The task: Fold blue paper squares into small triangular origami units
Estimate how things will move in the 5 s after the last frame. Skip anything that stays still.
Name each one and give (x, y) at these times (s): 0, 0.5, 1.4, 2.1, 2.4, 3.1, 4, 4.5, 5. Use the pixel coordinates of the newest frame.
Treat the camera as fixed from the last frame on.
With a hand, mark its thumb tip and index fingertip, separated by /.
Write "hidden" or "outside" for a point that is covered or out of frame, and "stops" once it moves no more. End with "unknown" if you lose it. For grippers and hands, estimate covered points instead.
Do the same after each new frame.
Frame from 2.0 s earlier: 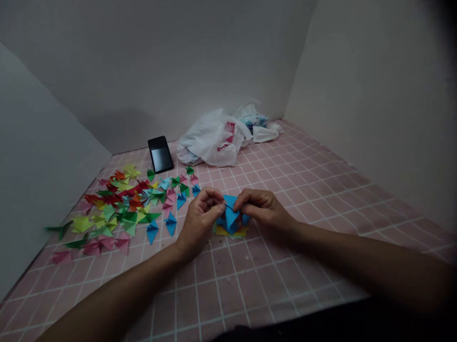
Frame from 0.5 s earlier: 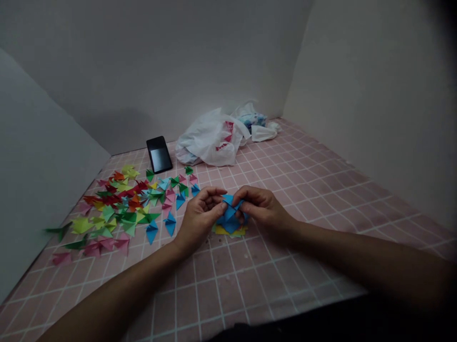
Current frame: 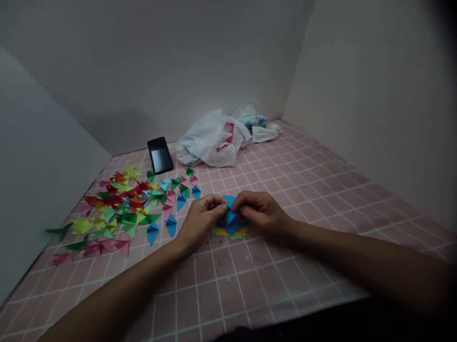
left hand: (232, 207)/(230, 208) (233, 206)/(228, 212) (229, 198)/(222, 207) (231, 199)/(222, 208) (231, 200)/(226, 207) (231, 202)/(229, 201) (229, 201)/(228, 202) (227, 199)/(222, 207) (222, 198)/(216, 205)
right hand: (241, 211)/(235, 215) (243, 210)/(237, 217) (238, 205)/(236, 200) (237, 204)/(236, 200) (238, 204)/(237, 202) (238, 201)/(238, 201) (243, 203)/(237, 206) (237, 203)/(237, 204) (234, 199)/(234, 199)

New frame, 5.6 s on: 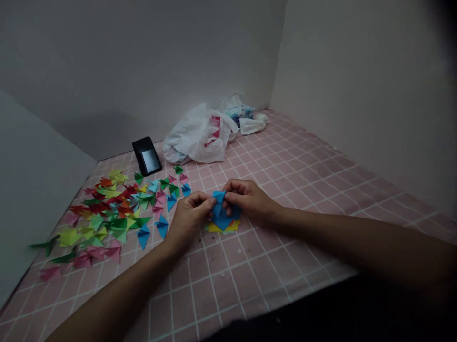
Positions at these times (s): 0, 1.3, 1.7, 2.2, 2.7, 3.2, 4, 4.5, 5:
right hand: (221, 198)/(225, 198) (220, 194)/(227, 198) (219, 193)/(226, 198) (217, 199)/(222, 203) (219, 197)/(227, 201) (218, 200)/(226, 205) (218, 201)/(222, 204) stops

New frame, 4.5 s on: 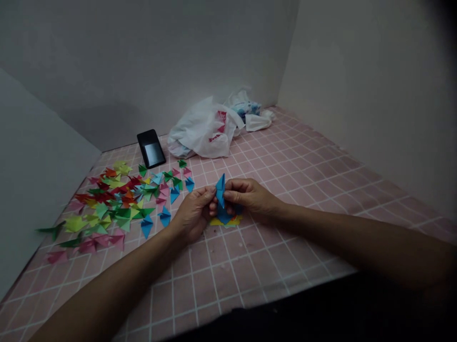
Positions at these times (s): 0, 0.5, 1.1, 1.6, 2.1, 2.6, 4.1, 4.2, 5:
folded blue origami paper: (221, 192) (220, 191) (227, 192) (224, 193) (223, 194) (226, 195) (228, 203) (228, 202) (223, 198)
left hand: (221, 187)/(217, 198) (219, 186)/(214, 196) (225, 197)/(221, 189) (227, 201)/(224, 185) (225, 202)/(224, 191) (221, 205)/(224, 213) (228, 196)/(225, 205) (227, 195)/(224, 206) (220, 191)/(215, 201)
right hand: (222, 195)/(225, 201) (222, 195)/(223, 200) (230, 196)/(236, 200) (232, 196)/(233, 203) (231, 197)/(231, 206) (239, 199)/(232, 202) (231, 203)/(228, 204) (232, 201)/(228, 200) (223, 196)/(228, 207)

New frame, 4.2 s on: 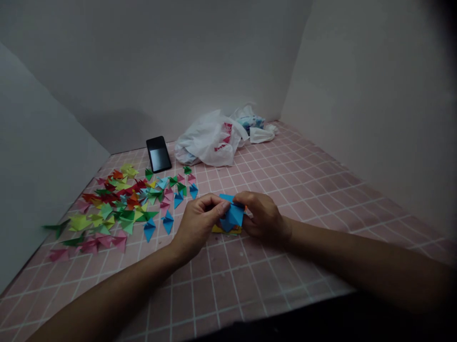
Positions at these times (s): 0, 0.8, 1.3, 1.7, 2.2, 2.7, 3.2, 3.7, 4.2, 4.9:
folded blue origami paper: (232, 210) (228, 206) (226, 205) (226, 205) (225, 204) (226, 195) (225, 194) (227, 200) stops
left hand: (232, 202)/(229, 213) (225, 198)/(220, 208) (222, 197)/(218, 204) (224, 198)/(221, 206) (222, 196)/(217, 205) (225, 197)/(217, 199) (227, 200)/(216, 198) (225, 200)/(224, 199) (228, 202)/(226, 202) (229, 203)/(225, 204)
right hand: (237, 209)/(232, 208) (228, 204)/(232, 214) (231, 193)/(233, 206) (227, 202)/(235, 211) (226, 201)/(237, 212) (232, 191)/(233, 198) (233, 192)/(232, 196) (234, 197)/(235, 204) (233, 200)/(235, 205) (232, 201)/(235, 207)

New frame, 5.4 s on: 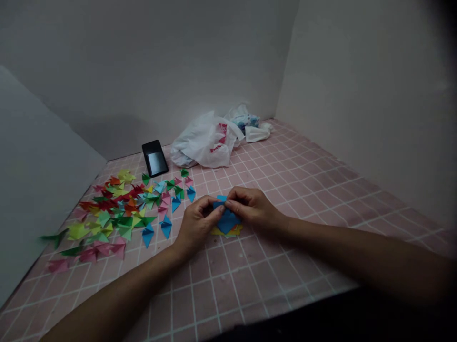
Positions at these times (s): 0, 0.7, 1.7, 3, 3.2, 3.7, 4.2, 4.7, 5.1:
left hand: (228, 207)/(224, 209) (229, 205)/(222, 215) (231, 208)/(224, 216) (220, 199)/(215, 205) (221, 200)/(214, 207) (220, 198)/(216, 204) (223, 201)/(218, 208) (224, 202)/(217, 208) (224, 202)/(216, 198)
right hand: (225, 205)/(230, 210) (224, 199)/(233, 206) (225, 199)/(234, 206) (222, 206)/(232, 211) (224, 201)/(230, 205) (223, 203)/(227, 205) (222, 201)/(226, 203) stops

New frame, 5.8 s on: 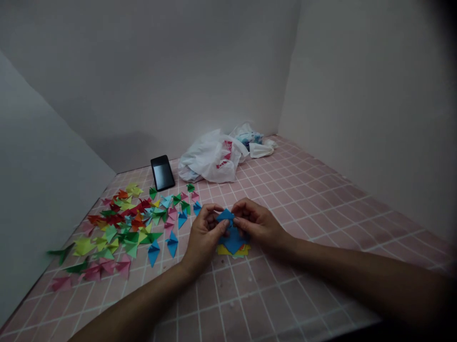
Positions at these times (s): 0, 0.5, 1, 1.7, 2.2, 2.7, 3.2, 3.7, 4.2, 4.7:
left hand: (231, 220)/(222, 211) (231, 222)/(224, 217) (228, 216)/(225, 216) (228, 216)/(224, 218) (232, 221)/(229, 217) (226, 216)/(223, 220) (227, 216)/(223, 221) (231, 220)/(228, 216) stops

